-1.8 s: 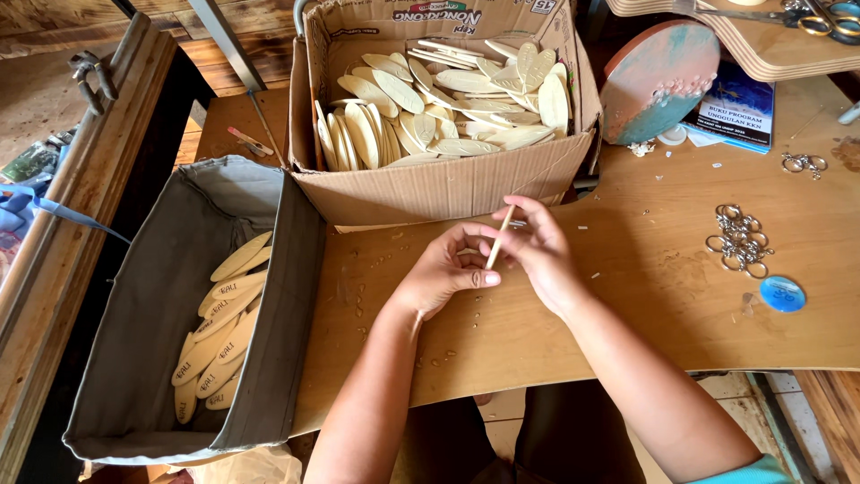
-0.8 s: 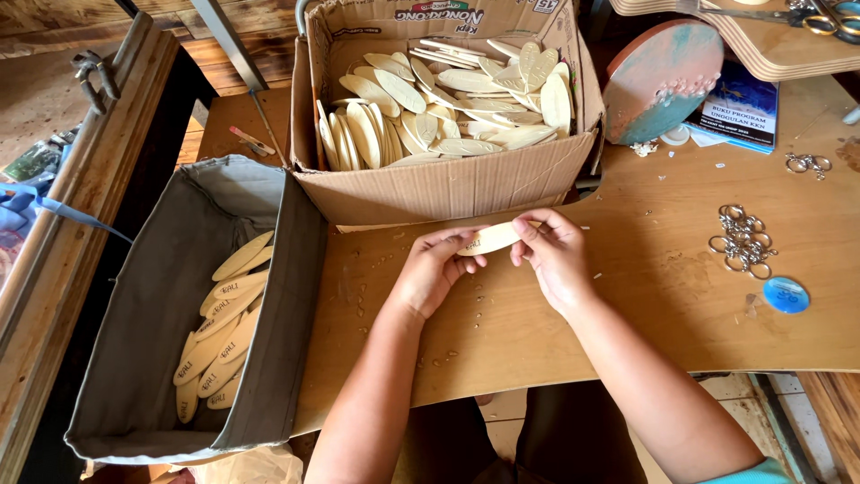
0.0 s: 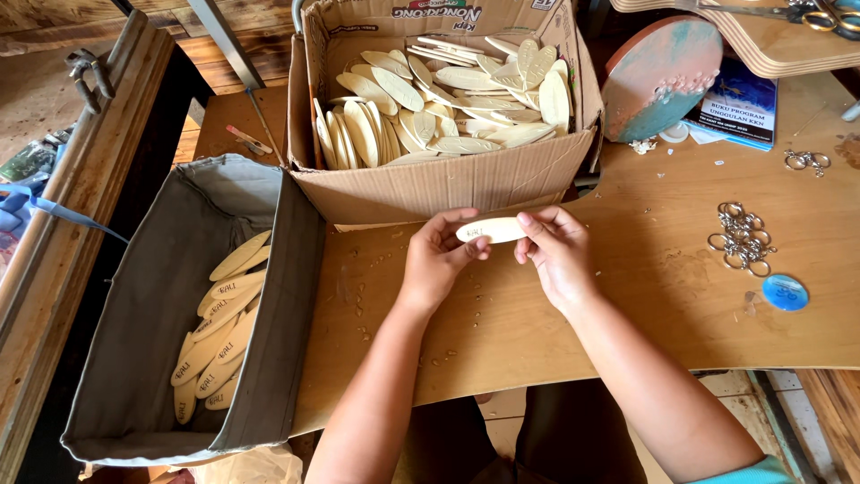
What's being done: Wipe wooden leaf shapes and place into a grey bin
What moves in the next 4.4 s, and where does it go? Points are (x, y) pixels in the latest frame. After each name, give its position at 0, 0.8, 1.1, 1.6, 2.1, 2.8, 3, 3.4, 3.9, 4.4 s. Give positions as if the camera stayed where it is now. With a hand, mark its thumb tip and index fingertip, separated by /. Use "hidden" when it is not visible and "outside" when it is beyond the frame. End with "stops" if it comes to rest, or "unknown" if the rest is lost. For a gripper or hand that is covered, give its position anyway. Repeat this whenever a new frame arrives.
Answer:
oval wooden leaf shape with dark lettering: (492, 230) (499, 226) (514, 230) (506, 227) (514, 224) (521, 221) (515, 226) (508, 232) (506, 240) (511, 247)
left hand: (485, 241)/(475, 213) (462, 221)/(477, 218) (483, 239)/(490, 226) (469, 231)/(478, 218) (474, 230)/(482, 223) (488, 242)/(496, 234) (489, 244)/(495, 235) (489, 248)/(498, 235) (493, 252)/(504, 244) (495, 253)/(508, 249)
right hand: (521, 215)/(524, 220) (529, 210)/(530, 210) (507, 228)/(536, 197) (535, 212)/(541, 190) (544, 204)/(551, 201) (485, 252)/(538, 176) (479, 268)/(537, 175) (512, 228)/(530, 178) (498, 241)/(519, 186) (544, 210)/(528, 195)

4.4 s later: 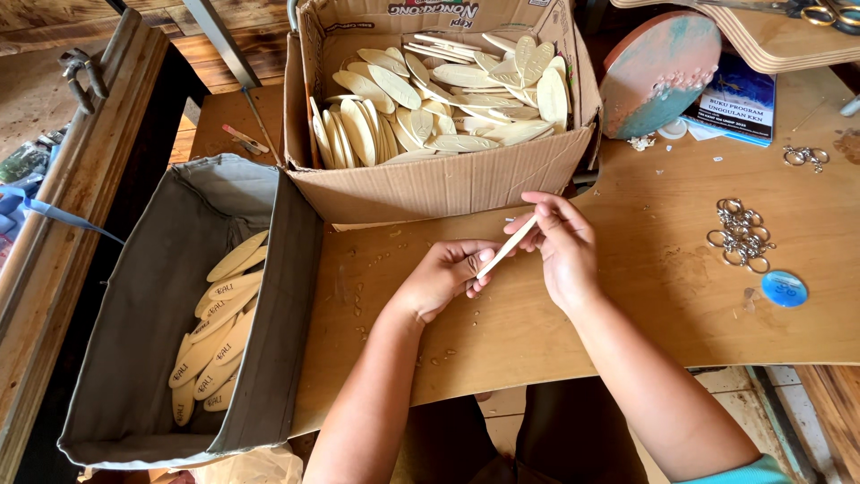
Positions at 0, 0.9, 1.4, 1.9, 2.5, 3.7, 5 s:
oval wooden leaf shape with dark lettering: (509, 245) (505, 239) (508, 233) (506, 235) (508, 227) (478, 237) (481, 246)
left hand: (494, 251)/(506, 247) (488, 248)/(496, 237) (500, 259)/(502, 237) (504, 272)/(499, 236) (498, 261)/(495, 242) (478, 223)/(488, 232) (466, 216)/(488, 235)
right hand: (543, 208)/(526, 193) (531, 214)/(520, 185) (526, 212)/(521, 190) (510, 222)/(508, 200) (492, 239)/(516, 188) (471, 288)/(494, 196) (513, 228)/(522, 215)

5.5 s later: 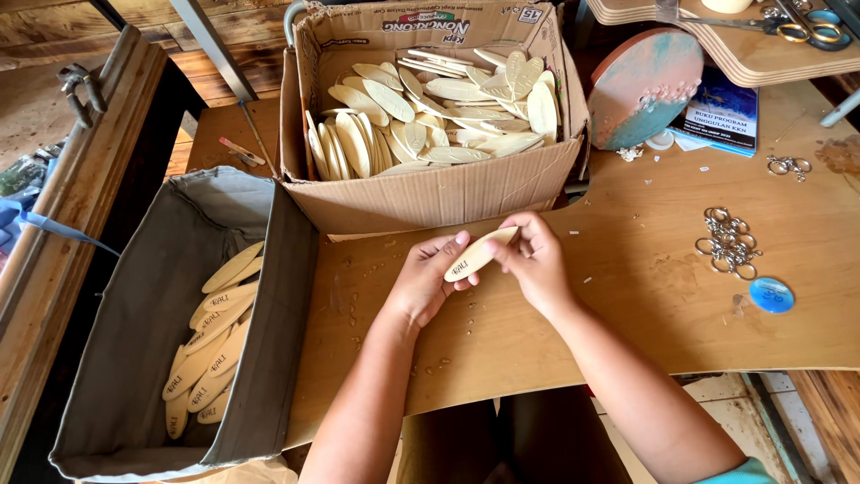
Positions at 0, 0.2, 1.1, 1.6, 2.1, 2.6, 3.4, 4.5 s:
right hand: (487, 245)/(501, 228) (492, 241)/(500, 233) (493, 238)/(493, 236) (479, 249)/(483, 237) stops

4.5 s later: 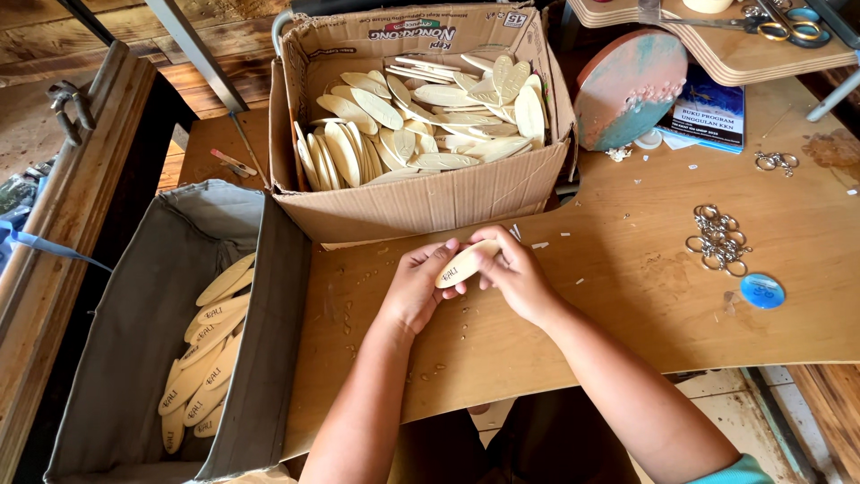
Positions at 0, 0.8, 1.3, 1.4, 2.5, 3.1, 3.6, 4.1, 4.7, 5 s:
oval wooden leaf shape with dark lettering: (469, 263) (474, 268) (475, 263) (474, 264) (474, 264) (472, 252) (480, 249) (481, 245) stops
left hand: (456, 241)/(468, 247) (475, 261)/(477, 248) (474, 261)/(470, 247) (474, 261)/(470, 247) (474, 261)/(470, 246) (479, 268)/(474, 257) (459, 239)/(472, 248) (462, 245)/(468, 247) (467, 251)/(465, 231) (437, 230)/(462, 224)
right hand: (473, 253)/(471, 239) (495, 230)/(495, 231) (498, 247)/(491, 238) (490, 249)/(487, 237) (480, 252)/(478, 242) (489, 242)/(486, 236) (499, 238)/(495, 230) (504, 234)/(500, 227) stops

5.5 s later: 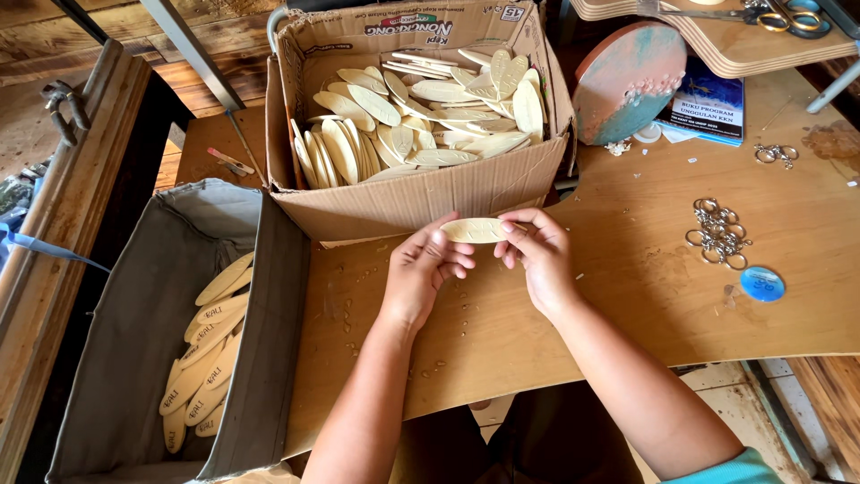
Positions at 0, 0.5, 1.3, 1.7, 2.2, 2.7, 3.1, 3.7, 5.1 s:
oval wooden leaf shape with dark lettering: (477, 230) (476, 232) (487, 248) (484, 250) (495, 259) (495, 257) (495, 260) (471, 249) (471, 297)
left hand: (443, 231)/(456, 214) (456, 238)/(446, 222) (470, 254)/(486, 242) (480, 266)/(477, 231) (496, 286)/(487, 239) (495, 290)/(490, 259) (494, 286)/(491, 251) (449, 237)/(455, 220) (480, 263)/(493, 231)
right hand: (505, 224)/(502, 217) (503, 226)/(500, 219) (497, 227)/(500, 211) (480, 248)/(489, 205) (510, 218)/(500, 219) (517, 215)/(500, 225) (510, 226)/(498, 236) (490, 261)/(487, 261) (480, 254)/(482, 227)

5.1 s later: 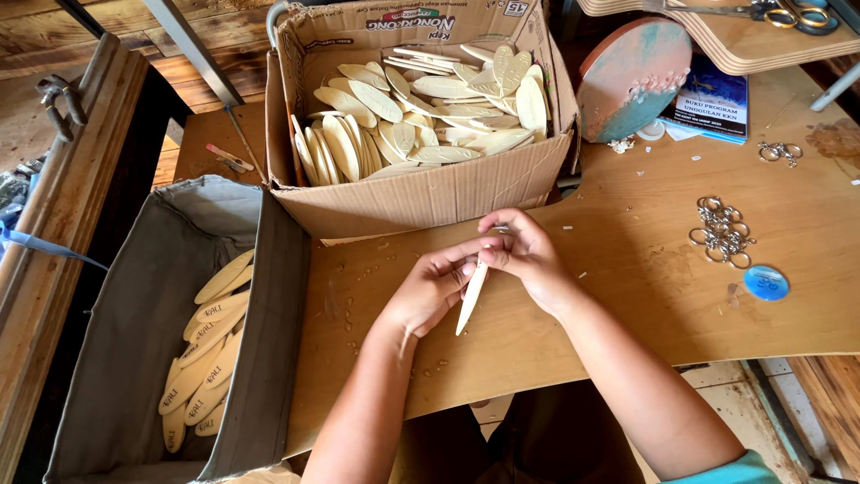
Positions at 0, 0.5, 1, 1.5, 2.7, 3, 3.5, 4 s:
oval wooden leaf shape with dark lettering: (472, 296) (468, 283) (484, 255) (494, 276) (481, 235) stops
left hand: (481, 262)/(494, 230) (479, 249)/(484, 226) (489, 266)/(481, 238) (500, 288)/(492, 261) (441, 239)/(450, 237) (441, 237)/(449, 236) (442, 246)/(452, 226) (435, 232)/(449, 240)
right hand: (481, 253)/(483, 225) (483, 243)/(480, 234) (506, 223)/(499, 211) (489, 235)/(490, 227) (518, 217)/(498, 225) (516, 219)/(505, 218) (524, 223)/(508, 217) (519, 215)/(515, 231)

